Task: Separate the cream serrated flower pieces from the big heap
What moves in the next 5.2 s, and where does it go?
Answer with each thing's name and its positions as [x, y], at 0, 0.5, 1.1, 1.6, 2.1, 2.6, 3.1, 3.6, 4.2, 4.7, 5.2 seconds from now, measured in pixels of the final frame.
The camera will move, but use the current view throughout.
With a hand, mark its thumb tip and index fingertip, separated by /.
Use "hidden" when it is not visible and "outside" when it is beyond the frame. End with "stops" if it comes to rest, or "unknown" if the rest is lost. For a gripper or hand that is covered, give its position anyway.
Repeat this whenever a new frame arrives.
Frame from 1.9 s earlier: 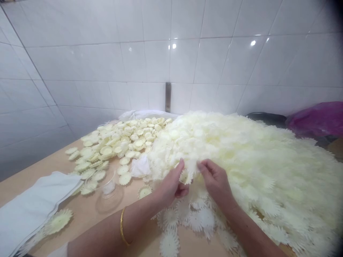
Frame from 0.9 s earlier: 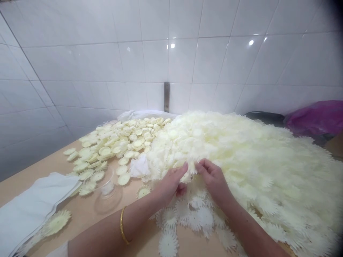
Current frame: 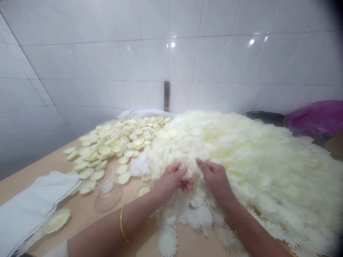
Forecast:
left hand: [190, 168]/[190, 171] [189, 170]/[185, 177] [190, 171]/[186, 178] [188, 168]/[185, 176] [193, 174]/[191, 179] [190, 167]/[187, 176] [191, 168]/[187, 172] [194, 176]/[190, 174] [187, 165]/[178, 177] [191, 170]/[186, 176] [187, 166]/[180, 175]
right hand: [198, 160]/[211, 175] [202, 159]/[203, 167] [202, 158]/[200, 164] [200, 161]/[199, 162] [198, 164]/[198, 170] [192, 166]/[190, 165] [194, 165]/[197, 172] [203, 161]/[201, 162] [188, 170]/[186, 173] [196, 165]/[200, 176] [205, 161]/[199, 157]

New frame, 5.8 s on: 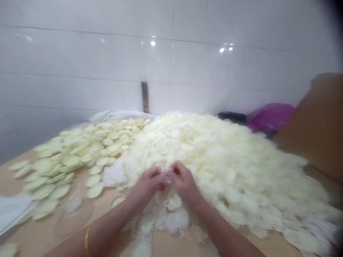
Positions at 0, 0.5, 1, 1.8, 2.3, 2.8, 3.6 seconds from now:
small stack of cream flower pieces: [167, 176] [160, 177] [165, 178] [155, 173] hidden hidden hidden
big heap of cream flower pieces: [209, 164] [209, 164] [209, 164] [209, 164] [212, 169] [192, 163] [213, 163]
left hand: [166, 173]/[164, 178] [164, 174]/[160, 178] [164, 172]/[164, 184] [155, 165]/[150, 182] [168, 201]/[166, 171] [163, 219]/[165, 190] [169, 212]/[166, 203]
right hand: [169, 170]/[171, 176] [186, 160]/[183, 158] [166, 173]/[171, 185] [172, 165]/[180, 181] [189, 157]/[188, 150] [228, 184]/[236, 168] [249, 197]/[252, 183]

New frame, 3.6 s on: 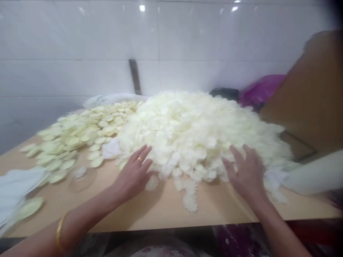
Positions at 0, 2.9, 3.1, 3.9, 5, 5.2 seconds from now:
big heap of cream flower pieces: [196, 136] [188, 129] stops
small stack of cream flower pieces: hidden [110, 115] [125, 115] [158, 110] [159, 119] [157, 118]
left hand: [152, 173]/[152, 168] [113, 120]/[112, 120] [127, 113]/[126, 122] [157, 107]/[156, 116] [162, 115]/[162, 118] [156, 113]/[157, 119]

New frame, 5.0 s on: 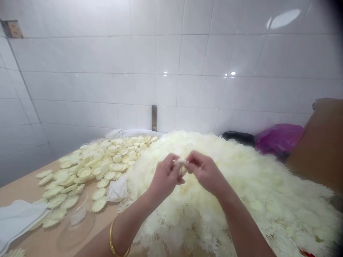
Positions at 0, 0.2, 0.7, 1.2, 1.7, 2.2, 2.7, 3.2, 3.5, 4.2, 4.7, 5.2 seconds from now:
small stack of cream flower pieces: [181, 166] [178, 164] [180, 162] [180, 161] [183, 165] [179, 165] [177, 165] [179, 165] [176, 162] [178, 172] [174, 188] [175, 189]
left hand: [184, 162]/[183, 164] [178, 160]/[178, 165] [179, 163]/[181, 163] [183, 165]/[182, 169] [182, 163]/[182, 175] [183, 162]/[185, 166] [179, 161]/[180, 163] [178, 161]/[181, 166] [179, 164]/[180, 171] [179, 168]/[178, 173] [177, 180]/[176, 184] [180, 185]/[182, 191]
right hand: [185, 162]/[187, 169] [184, 159]/[181, 165] [182, 160]/[181, 168] [184, 162]/[183, 159] [186, 159]/[186, 166] [185, 161]/[182, 166] [182, 163]/[180, 170] [181, 162]/[181, 170] [180, 165]/[179, 172] [184, 172]/[182, 180] [183, 197]/[176, 192] [183, 181]/[179, 181]

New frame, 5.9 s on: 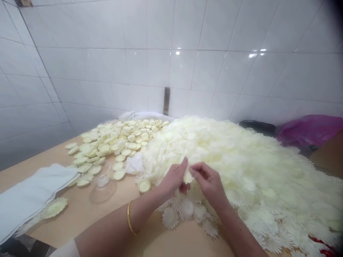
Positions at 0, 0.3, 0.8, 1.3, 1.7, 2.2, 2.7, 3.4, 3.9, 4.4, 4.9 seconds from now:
left hand: [188, 161]/[194, 177] [197, 166]/[201, 174] [192, 166]/[193, 175] [196, 169]/[197, 176] [193, 169]/[189, 174] [192, 170]/[192, 168] [193, 172]/[191, 173] [194, 169]/[196, 172] [194, 169]/[190, 176] [192, 165]/[189, 178] [198, 175]/[193, 172]
right hand: [193, 169]/[191, 173] [197, 165]/[199, 173] [192, 171]/[190, 169] [202, 164]/[202, 169] [195, 170]/[192, 173] [208, 162]/[206, 169] [202, 163]/[201, 165] [197, 167]/[196, 169] [201, 164]/[197, 166] [191, 172]/[193, 177] [214, 161]/[212, 163]

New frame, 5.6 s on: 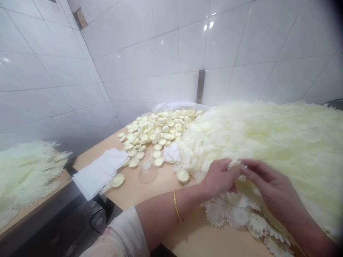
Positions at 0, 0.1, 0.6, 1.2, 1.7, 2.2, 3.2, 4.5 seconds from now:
small stack of cream flower pieces: [235, 167] [240, 167] [243, 170] [239, 176] [237, 172] [241, 165] [262, 164] [248, 166]
left hand: [248, 168]/[239, 175] [247, 165]/[238, 176] [251, 166]/[246, 170] [250, 164]/[250, 170] [248, 164]/[241, 169] [251, 164]/[249, 173] [251, 161]/[243, 163] [252, 162]/[249, 170]
right hand: [243, 169]/[242, 165] [245, 169]/[242, 164] [254, 164]/[250, 155] [279, 156]/[286, 178] [258, 160]/[255, 170] [250, 166]/[248, 164] [268, 160]/[268, 166] [253, 164]/[250, 171]

